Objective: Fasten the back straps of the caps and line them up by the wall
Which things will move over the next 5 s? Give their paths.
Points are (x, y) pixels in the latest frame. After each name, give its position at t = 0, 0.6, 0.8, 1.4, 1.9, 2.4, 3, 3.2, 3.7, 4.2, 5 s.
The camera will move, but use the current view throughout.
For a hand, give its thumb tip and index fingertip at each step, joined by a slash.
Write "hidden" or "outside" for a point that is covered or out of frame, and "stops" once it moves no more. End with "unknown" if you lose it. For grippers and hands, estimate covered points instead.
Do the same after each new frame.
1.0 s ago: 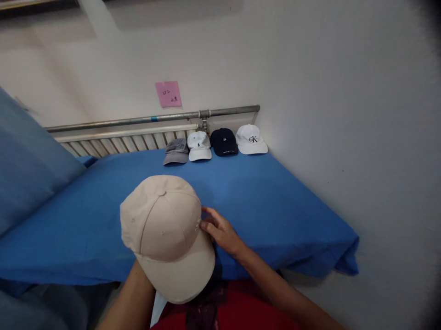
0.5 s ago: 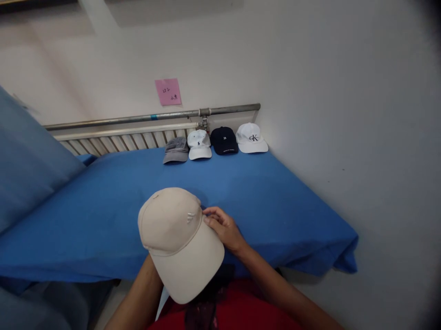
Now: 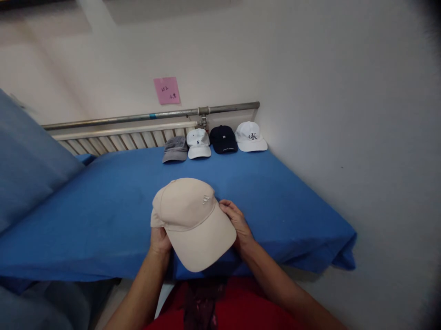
beige baseball cap: (192, 221) (196, 214) (196, 212) (193, 215) (192, 217) (191, 218) (191, 219) (191, 219) (191, 219) (192, 218) (203, 196)
left hand: (163, 200)/(173, 196) (162, 212)/(165, 197) (153, 207)/(168, 199) (168, 212)/(170, 203) (167, 211)/(171, 203) (171, 213)/(174, 204) (172, 210)/(177, 204) (172, 211)/(177, 204) (174, 210)/(180, 202) (173, 207)/(174, 202) (182, 212)/(185, 209)

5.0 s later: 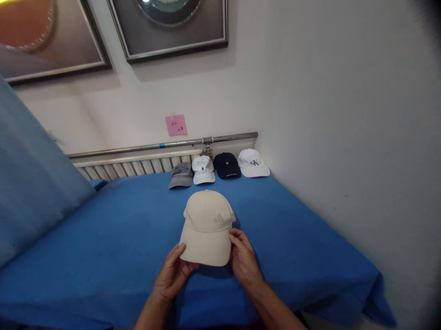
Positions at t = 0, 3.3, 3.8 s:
beige baseball cap: (208, 226) (160, 174) (158, 175)
left hand: (187, 243)/(190, 240) (158, 182)/(150, 182) (151, 183)/(144, 186)

